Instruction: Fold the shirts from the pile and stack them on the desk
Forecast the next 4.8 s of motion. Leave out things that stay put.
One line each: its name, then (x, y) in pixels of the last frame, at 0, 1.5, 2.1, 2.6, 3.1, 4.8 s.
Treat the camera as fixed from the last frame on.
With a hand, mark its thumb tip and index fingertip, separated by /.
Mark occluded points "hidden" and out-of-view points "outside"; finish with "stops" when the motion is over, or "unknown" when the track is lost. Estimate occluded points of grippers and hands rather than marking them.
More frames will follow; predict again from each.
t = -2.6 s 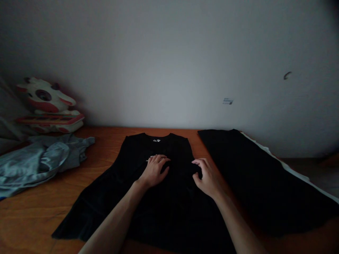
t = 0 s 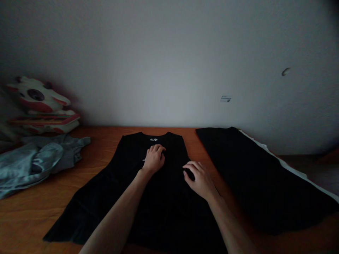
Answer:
black T-shirt with chest logo: (153, 194) (153, 192) (151, 186) (150, 183) (154, 177) (158, 181)
left hand: (161, 154)/(166, 151) (173, 150)/(175, 142) (130, 169)/(133, 159) (129, 173)/(130, 162) (136, 167)/(136, 155) (114, 181)/(111, 176)
right hand: (186, 171)/(183, 168) (185, 173)/(182, 165) (172, 165)/(173, 156) (168, 169)/(172, 157) (172, 163)/(174, 152) (201, 172)/(203, 172)

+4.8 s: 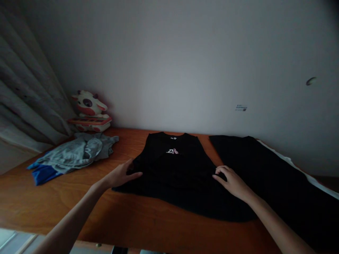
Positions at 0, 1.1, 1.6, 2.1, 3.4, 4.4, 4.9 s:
black T-shirt with chest logo: (174, 176) (174, 182) (174, 182) (174, 182) (169, 199) (174, 179) (173, 179)
left hand: (140, 170)/(136, 167) (103, 214)/(119, 199) unknown
right hand: (214, 174)/(217, 175) (256, 216)/(244, 208) unknown

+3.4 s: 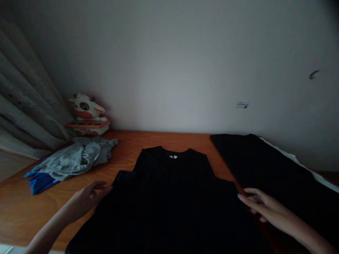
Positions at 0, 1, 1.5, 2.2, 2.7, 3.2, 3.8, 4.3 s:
black T-shirt with chest logo: (171, 205) (175, 182) (174, 183) (173, 192) (173, 193) (167, 188) (171, 192) (205, 195)
left hand: (111, 191)/(108, 189) (133, 156)/(128, 154) (110, 186)/(104, 186) (161, 185)/(159, 170) (168, 165)/(163, 156) (142, 156)/(137, 151) (143, 157)/(141, 156) (170, 144)/(167, 143)
right hand: (243, 198)/(242, 197) (220, 168)/(224, 167) (239, 199)/(244, 208) (192, 193)/(194, 176) (180, 167)/(183, 158) (198, 160)/(205, 154) (209, 166)/(209, 164) (259, 198)/(256, 194)

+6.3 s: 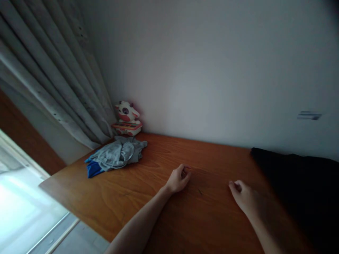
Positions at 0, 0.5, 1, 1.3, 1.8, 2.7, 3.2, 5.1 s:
grey collared shirt: (119, 152) (119, 152) (119, 152) (118, 153) (146, 152) (239, 179) (225, 176) (206, 177)
blue sports shirt: (94, 168) (94, 168) (94, 168) (94, 168) (103, 168) (129, 171) (127, 167) (125, 157)
left hand: (191, 174)/(190, 170) (186, 165)/(183, 163) (120, 160)/(131, 159) (121, 157)/(127, 160) (172, 162)/(165, 171) (166, 163)/(164, 160) (153, 161)/(150, 158) (187, 169)/(186, 162)
right hand: (230, 181)/(232, 190) (229, 182)/(234, 191) (228, 183)/(233, 192) (228, 183)/(233, 193) (221, 185)/(226, 182) (276, 186)/(274, 179) (242, 178)/(258, 174) (228, 181)/(222, 183)

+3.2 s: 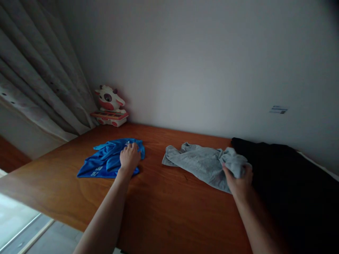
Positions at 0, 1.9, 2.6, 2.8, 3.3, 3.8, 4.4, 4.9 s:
grey collared shirt: (209, 164) (192, 165) (174, 177) (177, 180) (187, 175) (198, 176) (187, 178) (185, 171)
blue sports shirt: (110, 158) (106, 147) stops
left hand: (140, 152)/(137, 149) (175, 158)/(174, 151) (170, 154)/(171, 152) (175, 160)/(173, 154) (167, 151)/(168, 149) (178, 160)/(178, 160) (186, 165)/(184, 170) (147, 143)/(149, 146)
right hand: (223, 165)/(237, 160) (212, 167)/(207, 169) (175, 209)/(172, 183) (201, 168)/(203, 165) (214, 163)/(212, 165) (221, 164)/(216, 161) (196, 172)/(194, 167) (231, 163)/(231, 163)

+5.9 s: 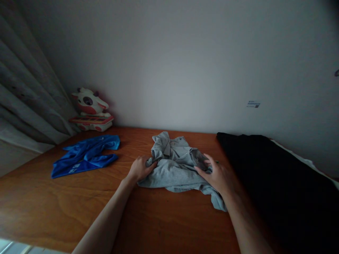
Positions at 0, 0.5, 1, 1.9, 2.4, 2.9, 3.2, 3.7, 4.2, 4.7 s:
grey collared shirt: (179, 168) (178, 169) (183, 173) (182, 180) (182, 190) (181, 189) (181, 195) stops
left hand: (157, 162)/(152, 165) (144, 150)/(142, 155) (147, 152)/(149, 147) (131, 152)/(131, 152) (150, 162)/(153, 161) (133, 147)/(138, 152) (150, 165)/(147, 169) (142, 158)/(142, 152) (150, 159)/(149, 161) (139, 154)/(139, 159)
right hand: (196, 167)/(202, 155) (211, 157)/(209, 161) (210, 161)/(216, 152) (227, 153)/(224, 156) (204, 167)/(204, 167) (211, 163)/(210, 160) (205, 161)/(205, 161) (210, 163)/(211, 154) (203, 161)/(203, 163) (205, 160)/(206, 160)

